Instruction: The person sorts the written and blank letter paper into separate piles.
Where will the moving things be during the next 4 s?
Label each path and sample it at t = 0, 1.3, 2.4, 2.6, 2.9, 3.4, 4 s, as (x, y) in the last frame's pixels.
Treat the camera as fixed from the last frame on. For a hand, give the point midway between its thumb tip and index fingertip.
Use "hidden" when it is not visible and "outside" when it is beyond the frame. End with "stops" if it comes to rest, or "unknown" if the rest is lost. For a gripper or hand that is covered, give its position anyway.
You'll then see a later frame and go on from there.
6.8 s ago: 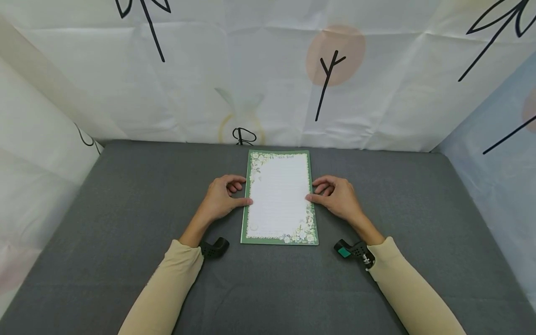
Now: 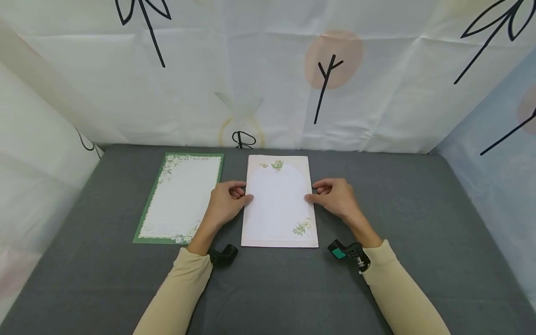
pale pink letter paper with leaf sprigs: (279, 200) (279, 199) (279, 198) (277, 198) (280, 191) (320, 189) (366, 194)
left hand: (247, 191) (247, 190) (246, 190) (246, 189) (246, 183) (285, 184) (331, 188)
right hand: (310, 193) (308, 189) (308, 189) (307, 191) (313, 186) (353, 183) (397, 184)

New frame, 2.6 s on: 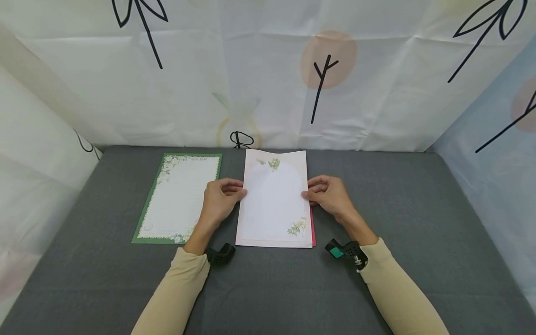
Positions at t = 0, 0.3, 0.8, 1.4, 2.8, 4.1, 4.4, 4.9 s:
pale pink letter paper with leaf sprigs: (275, 197) (277, 191) (317, 188) (362, 192) (373, 200) stops
left hand: (244, 189) (244, 183) (282, 183) (328, 187) (341, 196) (245, 185) stops
right hand: (304, 190) (310, 185) (349, 181) (393, 183) (405, 192) (309, 184) (304, 188) (304, 188)

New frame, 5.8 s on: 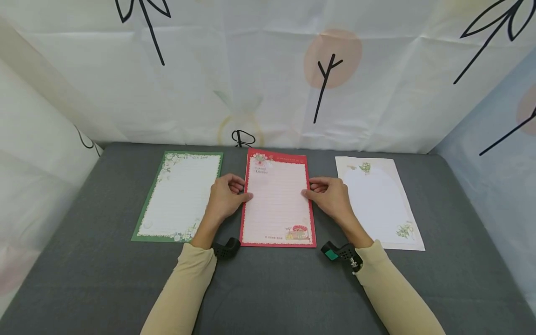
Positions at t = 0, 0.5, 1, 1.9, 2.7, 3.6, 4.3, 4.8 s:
red-bordered letter paper: (278, 198) (278, 197) (278, 194) (256, 179) (187, 190) (181, 195) stops
left hand: (247, 190) (247, 191) (246, 188) (223, 175) (152, 185) (143, 187) (210, 173) (242, 186)
right hand: (305, 187) (305, 185) (308, 185) (286, 179) (215, 188) (207, 191) (258, 178) (302, 181)

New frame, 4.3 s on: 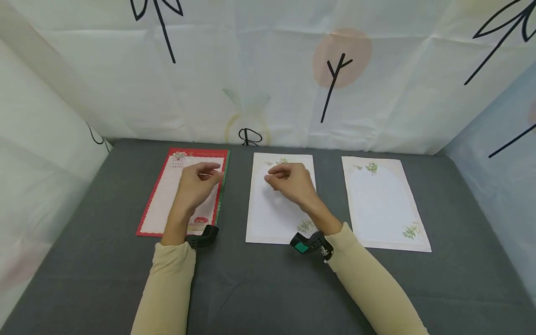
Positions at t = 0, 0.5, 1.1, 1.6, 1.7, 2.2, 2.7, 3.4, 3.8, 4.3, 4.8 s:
pale pink letter paper with leaf sprigs: (283, 197) (283, 197) (283, 197) (284, 196) (284, 196) (282, 198) (278, 202) (281, 197) (281, 185) (306, 189) (349, 180)
left hand: (218, 170) (249, 184) (252, 190) (252, 191) (252, 190) (253, 187) (244, 188) (247, 186) (246, 183) (268, 184) (313, 176)
right hand: (265, 176) (309, 180) (312, 189) (313, 191) (313, 190) (314, 182) (309, 193) (310, 188) (313, 179) (338, 185) (381, 178)

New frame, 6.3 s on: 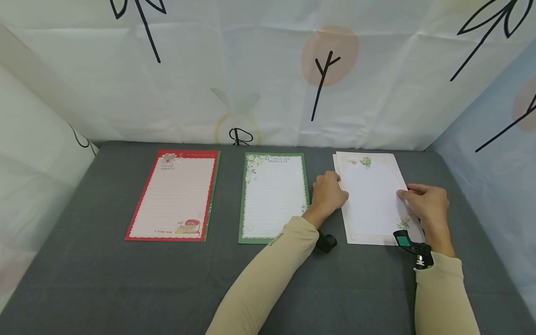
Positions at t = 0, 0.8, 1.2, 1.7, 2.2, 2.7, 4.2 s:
green-bordered floral letter paper: (275, 196) (275, 196) (275, 196) (275, 196) (277, 196) (277, 196) (274, 183)
left hand: (341, 186) (296, 177) (248, 178) (245, 182) (246, 184) (246, 185) (240, 173)
right hand: (407, 189) (370, 175) (322, 180) (307, 183) (305, 186) (304, 186) (306, 178)

